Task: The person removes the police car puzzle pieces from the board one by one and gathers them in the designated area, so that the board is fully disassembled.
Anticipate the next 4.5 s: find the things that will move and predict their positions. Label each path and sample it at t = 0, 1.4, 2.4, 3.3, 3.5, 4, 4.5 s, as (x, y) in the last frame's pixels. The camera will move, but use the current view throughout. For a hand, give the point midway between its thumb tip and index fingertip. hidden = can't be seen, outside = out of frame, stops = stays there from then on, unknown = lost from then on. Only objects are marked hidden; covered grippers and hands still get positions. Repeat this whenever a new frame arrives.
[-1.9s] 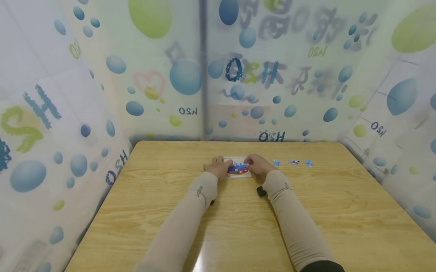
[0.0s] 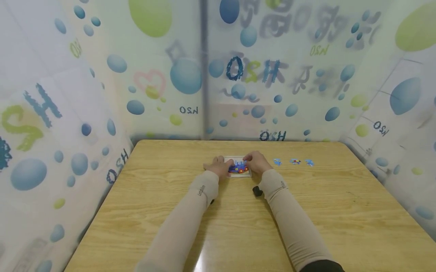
blue police car puzzle piece: (243, 165) (243, 164) (241, 164) (240, 163) (242, 162) (248, 161) (255, 161)
right hand: (241, 163) (242, 159) (240, 160) (239, 157) (242, 157) (247, 158) (255, 159)

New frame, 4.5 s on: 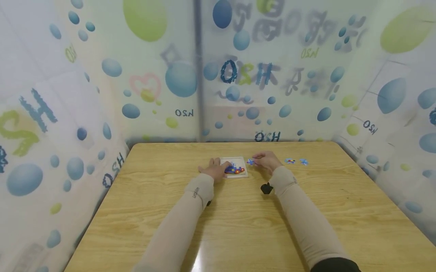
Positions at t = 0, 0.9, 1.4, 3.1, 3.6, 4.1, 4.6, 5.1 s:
blue police car puzzle piece: (251, 162) (269, 163) (283, 165) (308, 172) stops
right hand: (250, 159) (268, 160) (282, 163) (309, 170) (310, 170) (291, 158) (258, 159) (239, 160)

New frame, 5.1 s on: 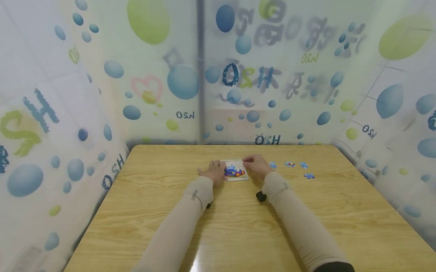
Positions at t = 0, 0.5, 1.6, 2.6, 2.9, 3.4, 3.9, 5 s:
blue and white police car puzzle piece: (233, 171) (233, 171) (232, 169) (231, 167) (231, 167) (232, 166) (237, 166) (247, 165)
right hand: (240, 163) (233, 164) (230, 165) (230, 164) (228, 163) (230, 162) (235, 161) (245, 161)

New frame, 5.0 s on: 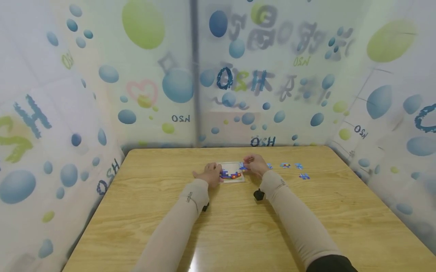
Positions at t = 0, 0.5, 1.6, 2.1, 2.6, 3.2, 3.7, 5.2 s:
blue and white police car puzzle piece: (243, 167) (249, 168) (261, 170) (271, 171) (281, 172) (288, 174) (292, 175) (292, 175)
right hand: (241, 163) (247, 164) (259, 166) (269, 166) (278, 166) (286, 170) (289, 171) (233, 166)

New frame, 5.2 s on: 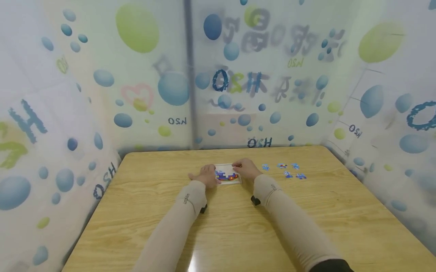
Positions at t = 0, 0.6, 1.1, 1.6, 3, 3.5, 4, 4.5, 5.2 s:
blue police car puzzle piece: (220, 174) (220, 174) (219, 173) (219, 171) (232, 171) (237, 171) (244, 171) (252, 171) (264, 172)
right hand: (230, 167) (218, 172) (218, 171) (217, 170) (231, 168) (236, 169) (242, 170) (249, 170) (262, 171)

